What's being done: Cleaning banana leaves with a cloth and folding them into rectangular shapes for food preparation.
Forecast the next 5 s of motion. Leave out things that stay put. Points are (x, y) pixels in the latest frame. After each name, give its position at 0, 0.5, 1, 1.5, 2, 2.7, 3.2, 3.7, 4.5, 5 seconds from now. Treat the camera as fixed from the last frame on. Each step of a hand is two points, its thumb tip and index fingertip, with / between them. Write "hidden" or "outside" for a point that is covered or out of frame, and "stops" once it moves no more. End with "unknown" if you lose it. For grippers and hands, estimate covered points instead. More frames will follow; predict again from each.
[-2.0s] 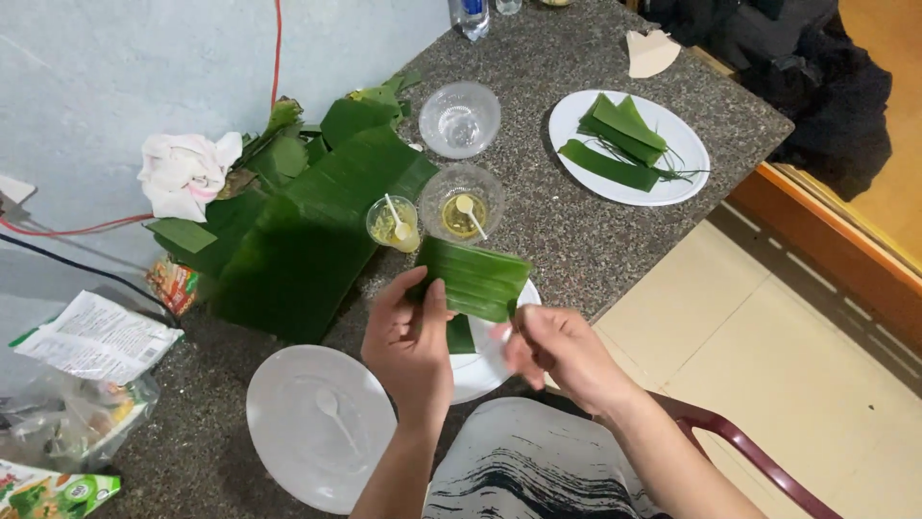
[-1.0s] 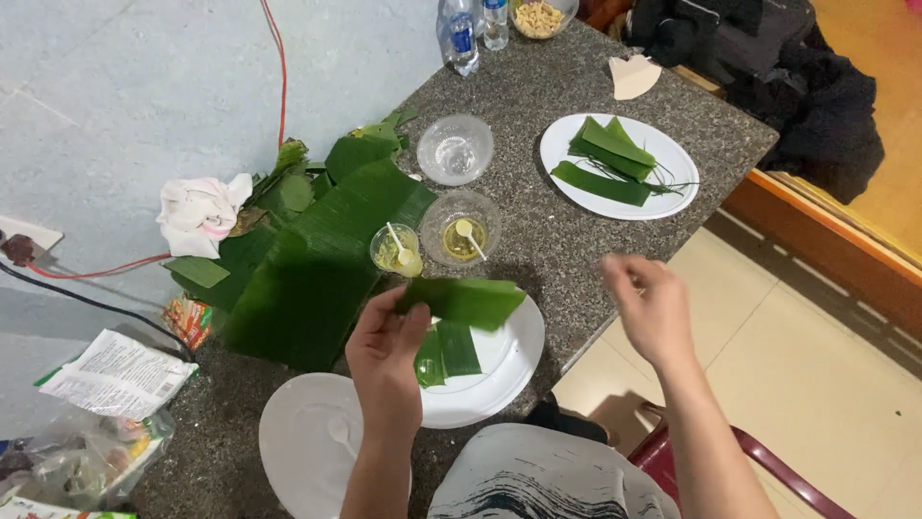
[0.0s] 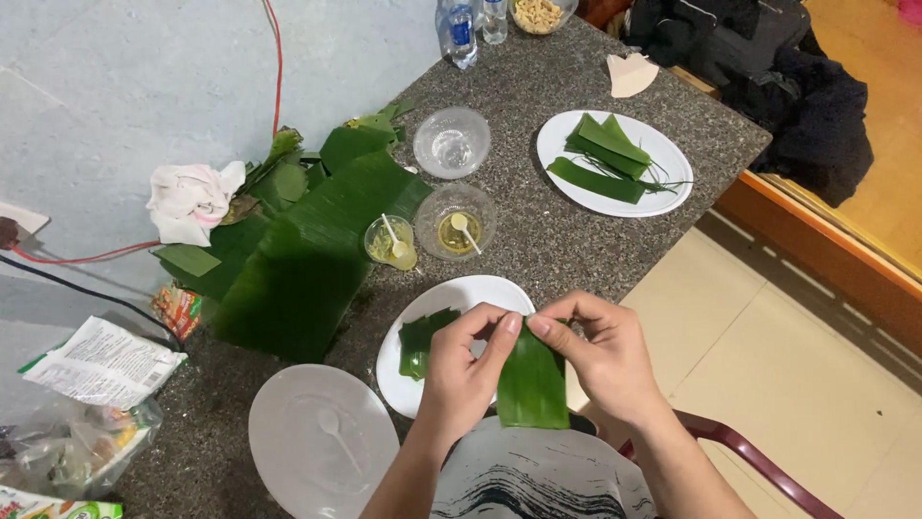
rectangular banana leaf piece: (532, 375) (532, 369) (555, 365) (534, 354) (517, 320) (516, 376) (512, 378) (543, 351) (501, 338) (491, 389)
left hand: (517, 320)/(525, 333) (525, 349)/(484, 380) (485, 335)/(495, 355) (508, 340)/(505, 338) (509, 324)/(501, 356) (497, 323)/(487, 354) (483, 329)/(474, 366) (510, 395)/(512, 355) (432, 353)/(447, 348) (471, 329)/(466, 324)
right hand: (534, 323)/(537, 328) (548, 315)/(542, 304) (569, 306)/(567, 308) (552, 303)/(550, 301) (532, 321)/(528, 303) (513, 328)/(537, 363) (528, 321)/(521, 363) (578, 299)/(579, 347) (544, 329)/(523, 325) (512, 368)/(520, 364)

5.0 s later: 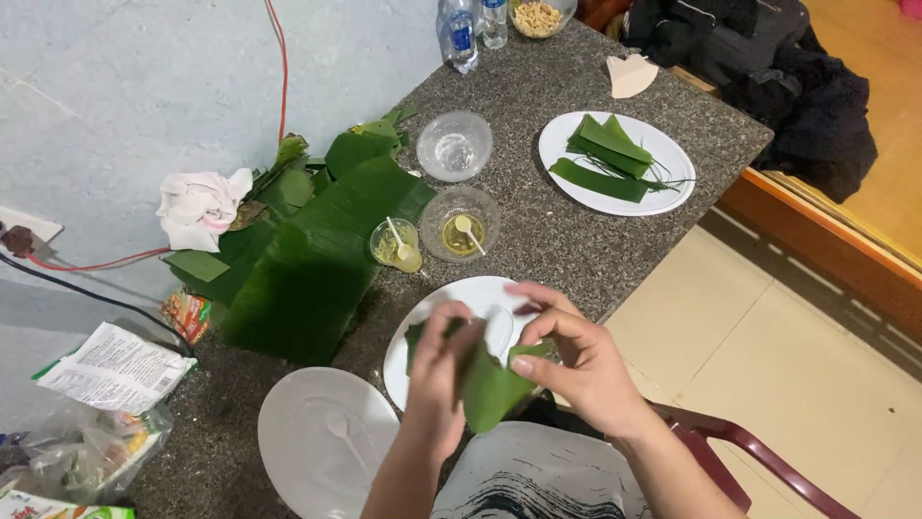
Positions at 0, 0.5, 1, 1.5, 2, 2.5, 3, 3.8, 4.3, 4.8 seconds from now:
rectangular banana leaf piece: (497, 383) (518, 350) (552, 389) (558, 396) (534, 372) (529, 370) (532, 369) (518, 388) (527, 367) (531, 366)
left hand: (476, 325)/(471, 320) (485, 329)/(463, 369) (523, 362)/(515, 383) (533, 362)/(526, 357) (502, 338)/(497, 355) (495, 332)/(492, 347) (495, 332)/(512, 339) (511, 339)/(534, 331) (508, 345)/(506, 356) (511, 341)/(515, 358)
right hand: (517, 362)/(525, 357) (524, 344)/(528, 313) (530, 342)/(526, 343) (545, 333)/(545, 351) (538, 337)/(531, 336) (538, 324)/(528, 335) (537, 330)/(532, 340) (521, 351)/(533, 354) (537, 344)/(531, 342) (526, 340)/(526, 340)

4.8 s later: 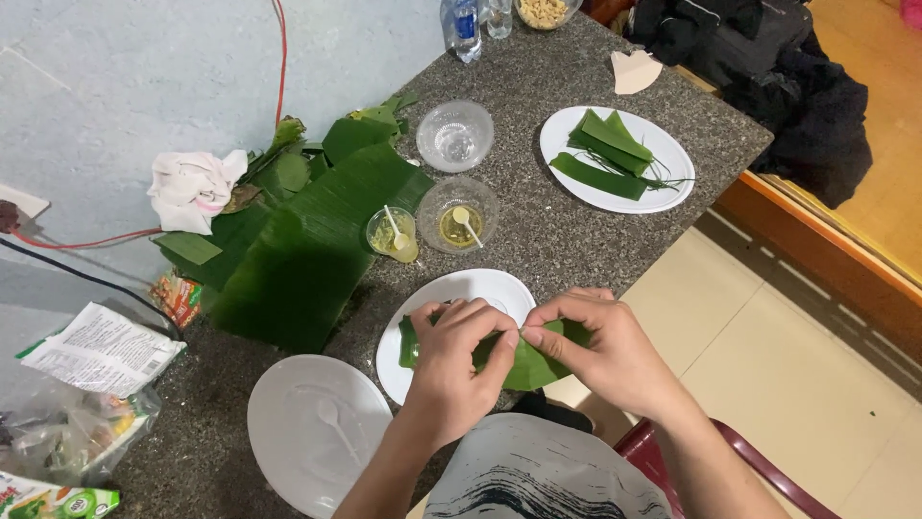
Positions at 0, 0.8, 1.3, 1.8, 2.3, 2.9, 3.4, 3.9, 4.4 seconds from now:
rectangular banana leaf piece: (529, 360) (523, 364) (528, 347) (521, 350) (528, 349) (525, 342) (526, 342) (531, 329) (524, 337)
left hand: (509, 335)/(512, 352) (520, 338)/(522, 346) (518, 340)/(518, 344) (515, 336)/(513, 340) (511, 335)/(514, 346) (517, 338)/(521, 337) (511, 337)/(520, 337) (516, 340)/(514, 331) (505, 335)/(513, 337)

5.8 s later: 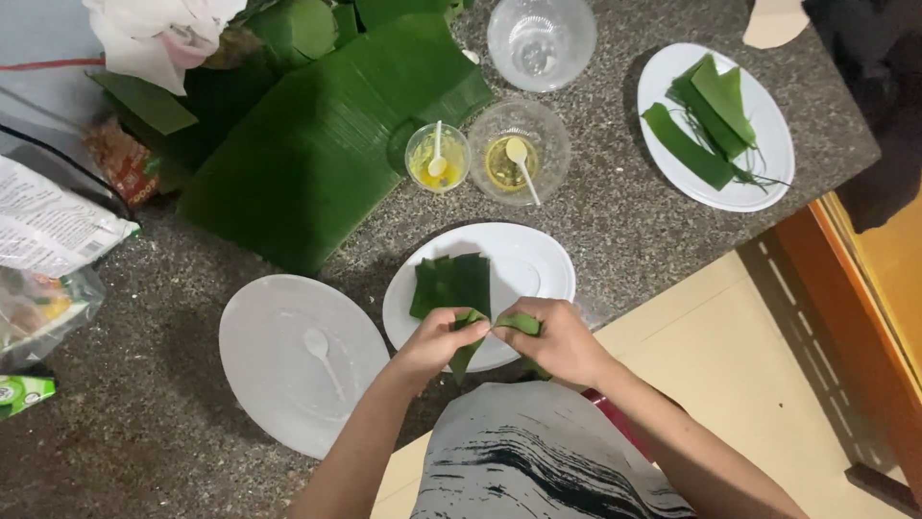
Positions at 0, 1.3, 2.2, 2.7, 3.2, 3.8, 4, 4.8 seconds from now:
stack of small banana leaf pieces: (451, 284) (489, 282) (517, 282) (518, 281) (515, 287) (546, 279) (559, 272) (714, 140)
left hand: (488, 323)/(488, 331) (461, 287)/(461, 272) (452, 285)/(446, 272) (470, 284)/(452, 262) (479, 277)/(470, 270) (532, 265)/(526, 254) (545, 272)/(540, 253) (519, 328)/(531, 299)
right hand: (503, 331)/(497, 329) (514, 280)/(515, 275) (569, 286)/(564, 294) (560, 294)/(573, 279) (537, 294)/(544, 279) (552, 271)/(577, 256) (558, 269)/(558, 259) (694, 154)/(737, 130)

